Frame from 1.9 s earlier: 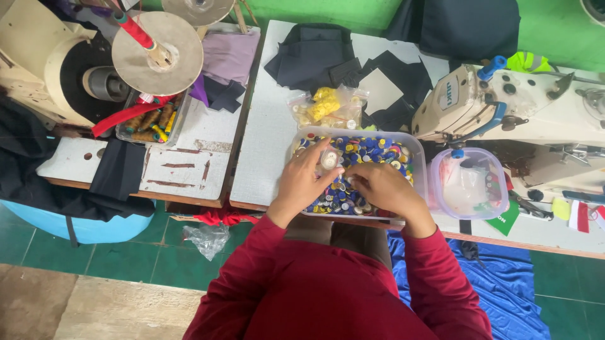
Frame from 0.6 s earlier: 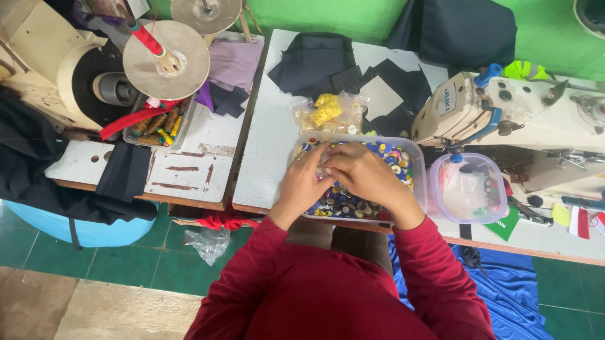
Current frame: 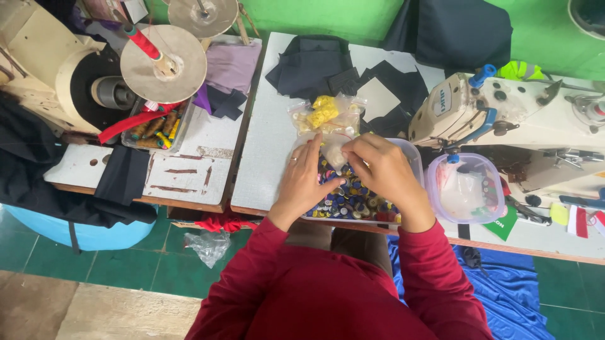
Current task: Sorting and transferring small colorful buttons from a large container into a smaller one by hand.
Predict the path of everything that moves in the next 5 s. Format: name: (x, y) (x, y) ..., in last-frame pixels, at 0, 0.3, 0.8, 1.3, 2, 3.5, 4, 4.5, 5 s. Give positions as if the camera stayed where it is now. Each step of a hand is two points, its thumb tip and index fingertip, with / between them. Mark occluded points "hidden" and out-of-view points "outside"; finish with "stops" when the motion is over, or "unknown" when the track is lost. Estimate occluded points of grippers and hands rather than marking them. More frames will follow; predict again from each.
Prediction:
small clear bag of cream buttons: (335, 153) (328, 159) (327, 164) (324, 162) (324, 162) (328, 166) stops
small white button: hidden hidden hidden hidden hidden hidden hidden (358, 181) (348, 155)
left hand: (344, 182)/(320, 133) (339, 175)/(323, 138) (343, 177)/(320, 132) (334, 171)/(321, 137) (331, 172)/(323, 139) (333, 176)/(330, 145) stops
right hand: (350, 153)/(346, 155) (337, 159)/(333, 157) (337, 160)/(334, 158) (351, 183)/(349, 178) (355, 183)/(347, 179) (355, 175)/(349, 173) (349, 195)/(343, 188) (361, 187)/(352, 178) (350, 162)/(351, 149)

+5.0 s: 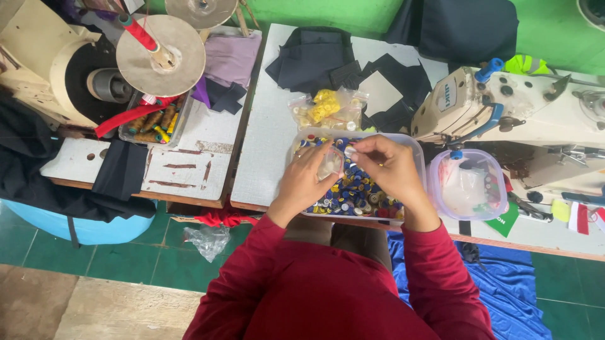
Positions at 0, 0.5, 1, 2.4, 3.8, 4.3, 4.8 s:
right hand: (352, 159)/(352, 146) (378, 200)/(374, 195) (378, 190)/(370, 183) (341, 163)/(335, 162) (360, 203)/(356, 198) (357, 150)/(355, 146) (338, 159)/(344, 166)

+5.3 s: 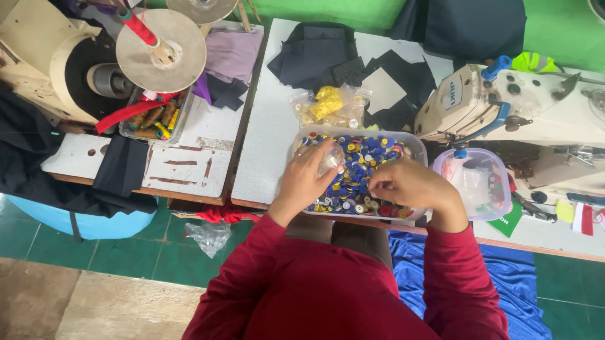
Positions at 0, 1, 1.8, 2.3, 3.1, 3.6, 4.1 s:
left hand: (334, 170)/(332, 139) (336, 169)/(333, 139) (334, 170)/(332, 139) (334, 173)/(336, 144) (341, 173)/(338, 143) (342, 173)/(338, 144) (336, 158)/(317, 125)
right hand: (374, 193)/(366, 194) (372, 193)/(361, 192) (361, 210)/(357, 208) (368, 166)/(366, 167) (350, 167)/(341, 167) (348, 153)/(341, 149) (325, 208)/(318, 207)

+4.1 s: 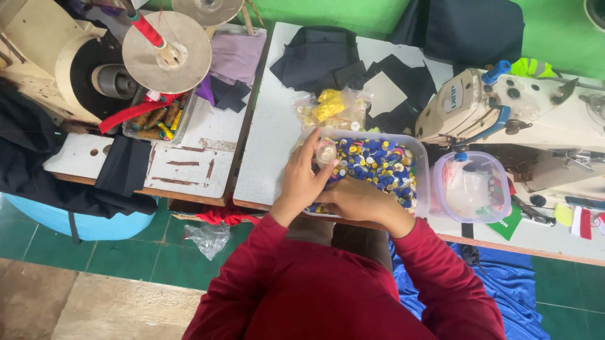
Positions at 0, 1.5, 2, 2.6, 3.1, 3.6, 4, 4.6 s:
small clear bag of cream buttons: (325, 154) (322, 154) (324, 155) (327, 160) (331, 163) (325, 158) (330, 162) (332, 167)
small cream button: hidden hidden hidden (360, 175) (349, 157) hidden hidden hidden
left hand: (338, 161)/(319, 128) (333, 160)/(320, 133) (334, 161)/(323, 133) (336, 167)/(329, 138) (336, 173)/(336, 143) (335, 164)/(322, 133) (336, 171)/(330, 136) (337, 177)/(336, 140)
right hand: (327, 211)/(319, 210) (348, 168)/(342, 163) (350, 166)/(350, 164) (364, 176)/(355, 171) (355, 156)/(350, 152) (363, 174)/(358, 170) (356, 187)/(352, 184) (340, 164)/(342, 160)

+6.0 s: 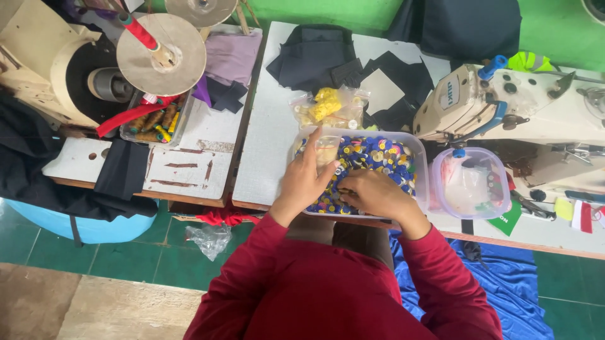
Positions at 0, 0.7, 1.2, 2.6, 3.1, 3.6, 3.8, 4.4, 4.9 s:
small clear bag of cream buttons: (326, 152) (334, 165) (338, 161) (351, 164) (348, 171) (353, 172) (352, 170) (347, 166) (363, 102)
left hand: (340, 165)/(320, 127) (338, 171)/(338, 141) (346, 176)/(335, 140) (341, 158)/(339, 155) (339, 167)/(337, 167) (343, 167)/(342, 168) (342, 167)/(341, 168) (342, 162)/(333, 164) (337, 175)/(336, 155)
right hand: (344, 196)/(341, 192) (347, 158)/(337, 156) (351, 156)/(351, 150) (354, 157)/(355, 153) (350, 166)/(350, 167) (350, 167)/(350, 166) (355, 164)/(356, 162) (353, 155)/(353, 153) (376, 110)/(378, 109)

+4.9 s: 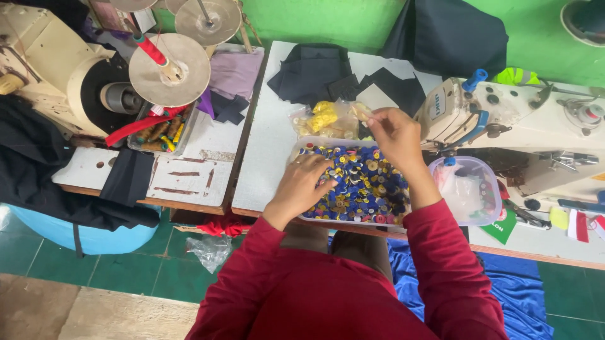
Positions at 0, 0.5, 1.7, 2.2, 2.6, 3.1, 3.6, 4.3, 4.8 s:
small empty clear zip bag: hidden hidden (443, 188) (354, 181) (338, 177) (334, 185) (326, 181) (340, 180) (342, 177)
left hand: (333, 182)/(332, 162) (338, 191)/(325, 190) (329, 188)/(327, 182) (346, 175)/(350, 164) (333, 167)/(337, 165) (337, 168)/(342, 167) (336, 168)/(328, 169) (344, 192)/(345, 161) (341, 185)/(344, 162)
right hand: (370, 120)/(372, 119) (355, 132)/(355, 130) (444, 184)/(447, 183) (365, 178)/(363, 162) (349, 169)/(348, 151) (346, 173)/(343, 157) (342, 174)/(340, 161) (349, 179)/(340, 175) (343, 176)/(330, 181)

